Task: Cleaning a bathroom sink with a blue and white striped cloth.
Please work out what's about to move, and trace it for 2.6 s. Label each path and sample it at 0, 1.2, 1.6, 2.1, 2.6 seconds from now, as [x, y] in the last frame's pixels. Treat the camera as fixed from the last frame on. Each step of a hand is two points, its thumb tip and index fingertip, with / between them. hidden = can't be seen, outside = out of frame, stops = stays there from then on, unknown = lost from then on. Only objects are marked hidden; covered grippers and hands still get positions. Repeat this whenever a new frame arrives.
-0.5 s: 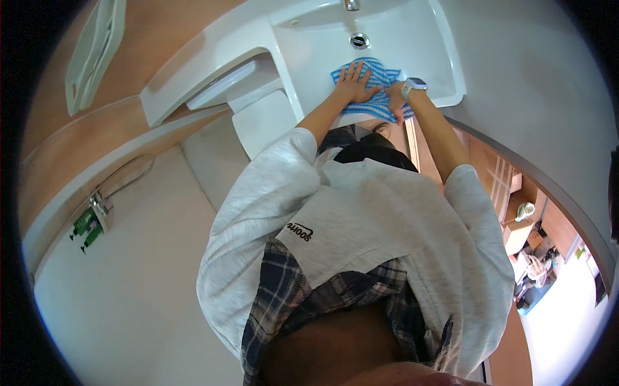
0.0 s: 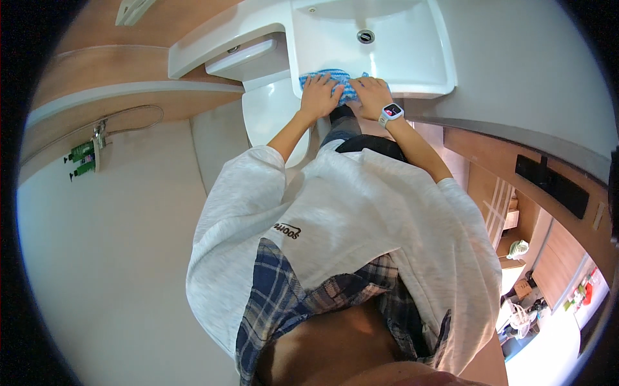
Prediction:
blue and white striped cloth: [339, 85] [308, 71] [312, 64] [359, 86] [429, 82]
left hand: [343, 93]/[338, 84] [301, 62]/[320, 49] [300, 59]/[315, 49] [359, 107]/[358, 79] [418, 94]/[415, 78]
right hand: [359, 103]/[351, 81] [295, 97]/[317, 74] [294, 93]/[318, 63] [387, 106]/[385, 77] [429, 157]/[430, 148]

